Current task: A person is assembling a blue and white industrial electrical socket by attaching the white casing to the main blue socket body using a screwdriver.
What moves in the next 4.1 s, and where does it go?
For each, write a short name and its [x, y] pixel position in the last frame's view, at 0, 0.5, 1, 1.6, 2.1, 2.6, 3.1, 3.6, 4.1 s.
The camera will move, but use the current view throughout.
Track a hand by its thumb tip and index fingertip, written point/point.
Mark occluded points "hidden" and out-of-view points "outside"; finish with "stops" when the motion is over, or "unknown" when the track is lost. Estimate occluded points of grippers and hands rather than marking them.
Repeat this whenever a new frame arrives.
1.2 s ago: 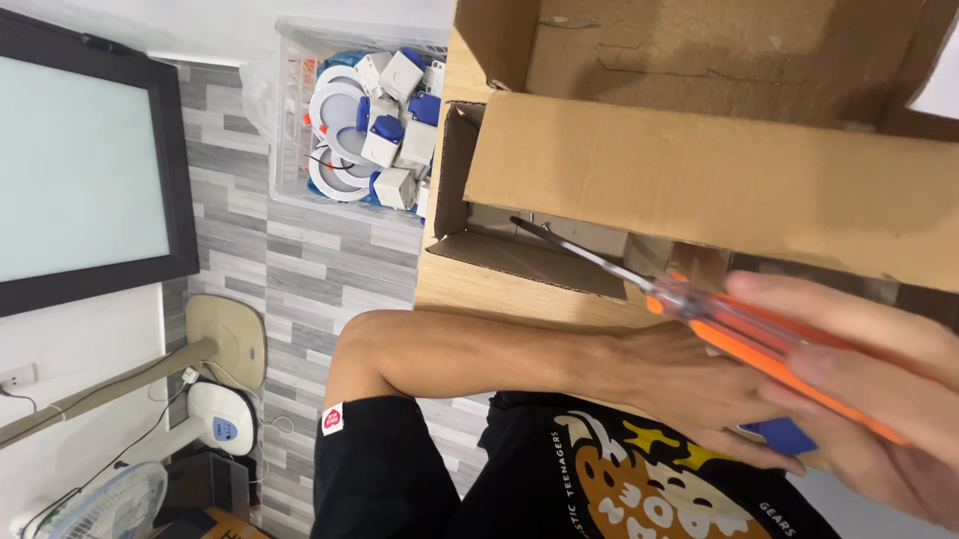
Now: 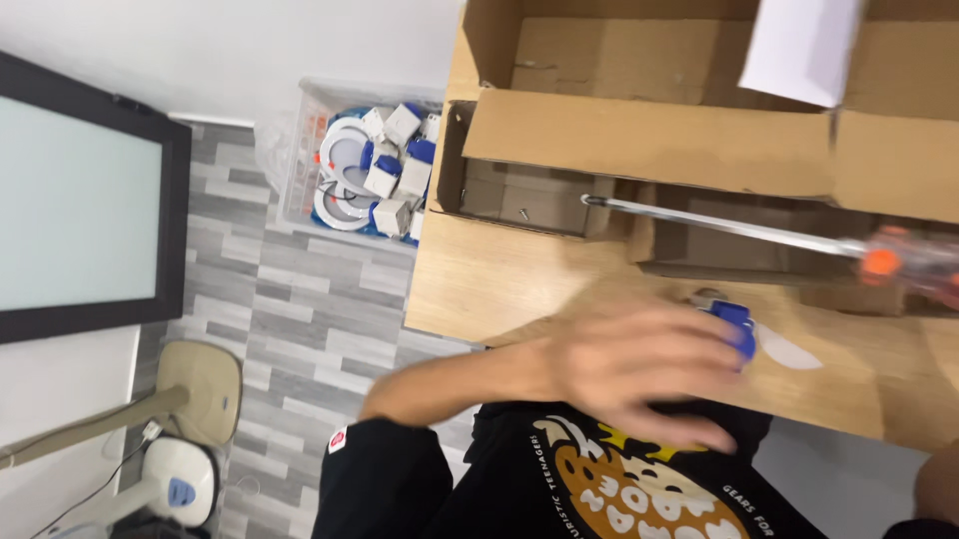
orange-handled screwdriver: hidden hidden [878, 373] outside [920, 389] [881, 363] [887, 405] [857, 357] [884, 384]
blue and white industrial socket: [727, 329] [727, 329] [727, 329] [727, 329] [706, 331] stops
small metal screw: hidden hidden [637, 322] [741, 422] [752, 391] hidden hidden hidden hidden
left hand: [728, 445]/[730, 379] [657, 314]/[648, 276] [644, 343]/[646, 333] [706, 368]/[733, 327] [694, 354]/[730, 303] [700, 362]/[720, 303] stops

